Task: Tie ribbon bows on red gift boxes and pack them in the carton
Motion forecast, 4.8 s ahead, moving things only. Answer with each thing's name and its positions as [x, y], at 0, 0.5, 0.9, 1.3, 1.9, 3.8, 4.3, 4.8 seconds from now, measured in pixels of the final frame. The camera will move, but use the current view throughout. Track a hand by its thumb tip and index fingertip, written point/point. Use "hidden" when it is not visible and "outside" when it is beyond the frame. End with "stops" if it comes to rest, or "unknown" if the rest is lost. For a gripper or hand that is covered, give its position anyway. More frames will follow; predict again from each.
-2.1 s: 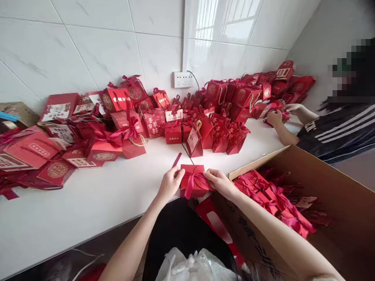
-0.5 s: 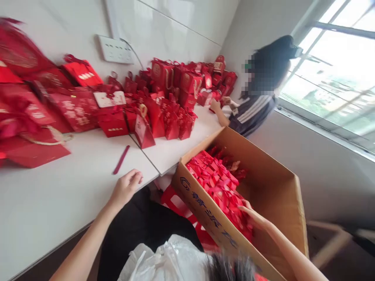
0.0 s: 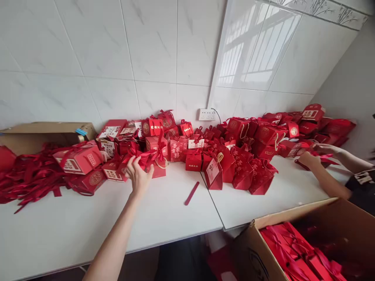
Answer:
red gift box with gold emblem and bow: [141, 162] [134, 169] [184, 217] [184, 215] [188, 226] hidden hidden hidden
small red gift box with cream label: [115, 169] [115, 169] [115, 169] [115, 169] [115, 169] hidden [117, 169] [122, 173]
left hand: [151, 165]/[141, 158] [139, 180]/[123, 160] [173, 222]/[184, 201] [177, 190]/[179, 184] [189, 201]/[186, 203] [211, 211]/[211, 212] [124, 173]/[110, 166] [127, 180]/[114, 171]

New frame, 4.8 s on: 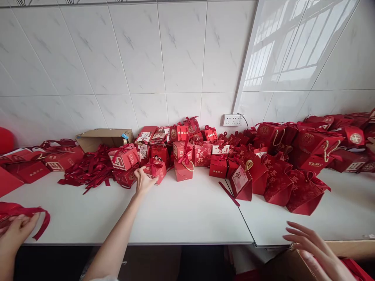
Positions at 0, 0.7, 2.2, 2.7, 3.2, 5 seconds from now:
small red gift box with cream label: [155, 171] [226, 214] hidden hidden hidden hidden
left hand: [157, 177]/[148, 169] [211, 205]/[205, 199] [234, 217]/[233, 219] [234, 217]/[233, 218] [245, 222]/[245, 222] [191, 173]/[190, 167]
right hand: [290, 254]/[275, 238] [251, 210]/[245, 215] unknown

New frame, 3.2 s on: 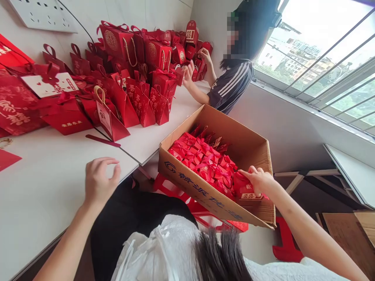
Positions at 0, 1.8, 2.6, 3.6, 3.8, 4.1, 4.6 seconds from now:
red gift box with cream label and bow: hidden hidden outside [88, 188] [83, 191] [87, 190] [92, 186]
left hand: [121, 165]/[122, 164] outside unknown

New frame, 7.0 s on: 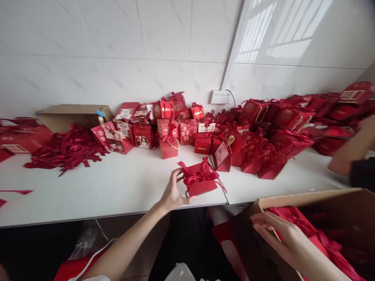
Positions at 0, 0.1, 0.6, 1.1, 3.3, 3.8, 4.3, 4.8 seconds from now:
red gift box with gold emblem and bow: [200, 180] [207, 184] [222, 186] [225, 186] hidden hidden hidden hidden
triangular red box with pink card and gold loop: [222, 155] [222, 155] [222, 155] [222, 155] [222, 155] [227, 154] [247, 199] [297, 175]
left hand: [193, 196]/[183, 170] [210, 199]/[195, 177] [211, 171]/[209, 170] [217, 172]/[210, 179] [218, 182]/[212, 187] [212, 178]/[208, 184] [246, 164]/[244, 166] [260, 166]/[259, 172]
right hand: [255, 226]/[253, 222] [242, 213]/[238, 210] [241, 178]/[243, 193] [239, 179]/[238, 189] unknown

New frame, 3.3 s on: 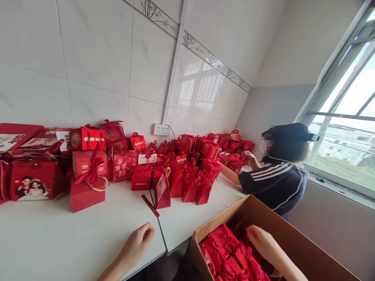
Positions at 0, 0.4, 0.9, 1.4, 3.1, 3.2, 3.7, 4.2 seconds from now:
triangular red box with pink card and gold loop: [161, 190] [165, 190] [176, 248] [214, 202] [276, 252] [273, 249] hidden hidden
triangular red box with floral print: [189, 187] [189, 187] [189, 187] [189, 187] [189, 187] [189, 187] [206, 196] [238, 220]
left hand: [156, 229]/[149, 239] [148, 226]/[144, 236] [174, 203]/[176, 203] [188, 200]/[190, 206] [207, 252]/[208, 260] [208, 245]/[209, 257] [176, 195]/[179, 196] [211, 244]/[212, 254]

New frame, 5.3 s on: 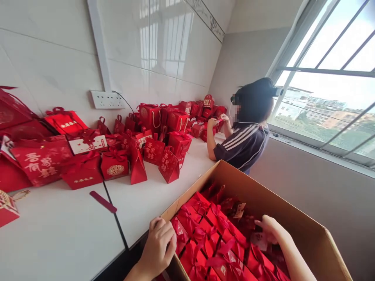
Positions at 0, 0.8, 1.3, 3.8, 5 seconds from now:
triangular red box with floral print: [169, 165] [177, 190] [188, 252] [219, 190] hidden
left hand: [172, 233]/[173, 243] [166, 250]/[139, 195] outside [220, 264]/[220, 253] [200, 226]/[202, 230]
right hand: [239, 185]/[239, 185] [182, 181]/[179, 180] [209, 202]/[194, 195] [219, 187]/[221, 189] [164, 168]/[167, 169]

